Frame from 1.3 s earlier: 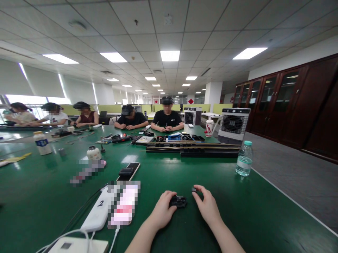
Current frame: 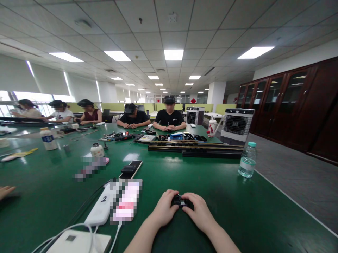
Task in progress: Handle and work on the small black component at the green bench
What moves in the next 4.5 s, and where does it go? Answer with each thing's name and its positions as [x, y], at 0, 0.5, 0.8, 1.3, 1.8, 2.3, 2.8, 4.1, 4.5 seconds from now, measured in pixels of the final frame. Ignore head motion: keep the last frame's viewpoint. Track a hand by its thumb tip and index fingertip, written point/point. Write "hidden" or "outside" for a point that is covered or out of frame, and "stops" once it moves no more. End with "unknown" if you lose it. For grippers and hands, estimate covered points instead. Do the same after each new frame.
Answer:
small mouse scroll wheel: [182, 202] [182, 201] [182, 200] [180, 199] [180, 198] [180, 200] [180, 200] [187, 194] [193, 191]
right hand: [185, 207]/[181, 199] [187, 207]/[182, 198] [186, 206]/[182, 198] [184, 204]/[180, 197] [183, 203]/[180, 196] [182, 205]/[179, 199] [182, 204]/[180, 200] [188, 197]/[186, 191] [195, 193]/[193, 188]

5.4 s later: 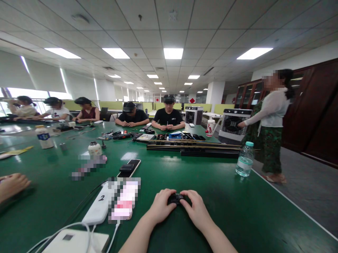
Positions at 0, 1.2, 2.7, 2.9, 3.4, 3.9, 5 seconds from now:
small mouse scroll wheel: [180, 197] [179, 199] [187, 191] [191, 189] [195, 187] [180, 196] [179, 200]
right hand: [183, 199]/[180, 196] [185, 202]/[181, 195] [189, 194]/[187, 189] [191, 192]/[190, 187] [196, 189]/[194, 184] [183, 198]/[180, 194] [183, 205]/[179, 195]

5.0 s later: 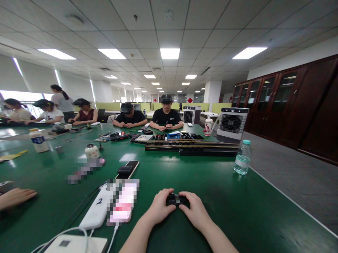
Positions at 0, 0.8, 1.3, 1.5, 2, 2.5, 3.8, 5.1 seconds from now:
small mouse scroll wheel: [177, 200] [178, 200] [178, 200] [179, 201] [178, 200] [179, 197] [183, 195] [178, 200]
right hand: [182, 205]/[178, 195] [182, 205]/[178, 195] [180, 205]/[178, 197] [180, 204]/[178, 200] [180, 204]/[178, 200] [182, 200]/[180, 197] [185, 197]/[182, 193] [183, 204]/[179, 197]

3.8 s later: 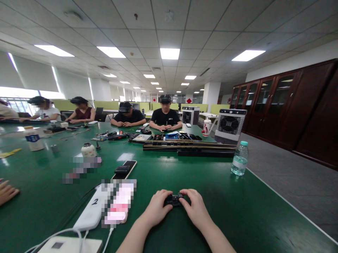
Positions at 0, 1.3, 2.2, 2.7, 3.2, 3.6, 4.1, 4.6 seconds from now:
small mouse scroll wheel: [180, 195] [175, 200] [176, 200] [176, 202] [177, 201] [177, 201] [181, 196] [187, 189]
right hand: [182, 198]/[179, 194] [180, 205]/[177, 197] [180, 204]/[177, 197] [178, 205]/[175, 199] [178, 205]/[176, 201] [178, 205]/[176, 200] [182, 198]/[180, 194] [188, 192]/[185, 187]

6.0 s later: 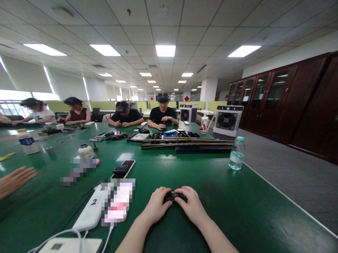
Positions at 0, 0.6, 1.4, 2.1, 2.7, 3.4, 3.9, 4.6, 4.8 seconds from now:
small mouse scroll wheel: [176, 195] [175, 199] [174, 196] [174, 196] [175, 198] [175, 198] [175, 198] [179, 192] [182, 189]
right hand: [177, 198]/[175, 193] [176, 203]/[174, 196] [179, 200]/[176, 194] [179, 200]/[176, 194] [177, 202]/[174, 196] [177, 201]/[174, 196] [177, 202]/[174, 196] [181, 194]/[179, 190] [183, 191]/[181, 187]

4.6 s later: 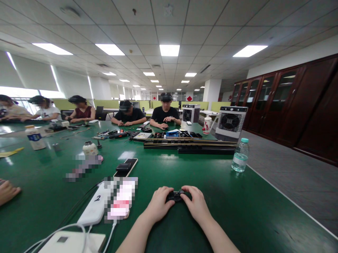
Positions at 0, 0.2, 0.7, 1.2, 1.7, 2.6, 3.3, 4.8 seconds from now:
small mouse scroll wheel: [182, 192] [184, 189] [189, 185] [177, 193] [177, 198] [175, 197] [176, 197] [187, 185]
right hand: [183, 194]/[181, 190] [185, 191]/[183, 187] [190, 187]/[188, 182] [179, 196]/[176, 191] [178, 202]/[175, 196] [179, 201]/[176, 193] [177, 200]/[176, 196] [188, 187]/[187, 183]

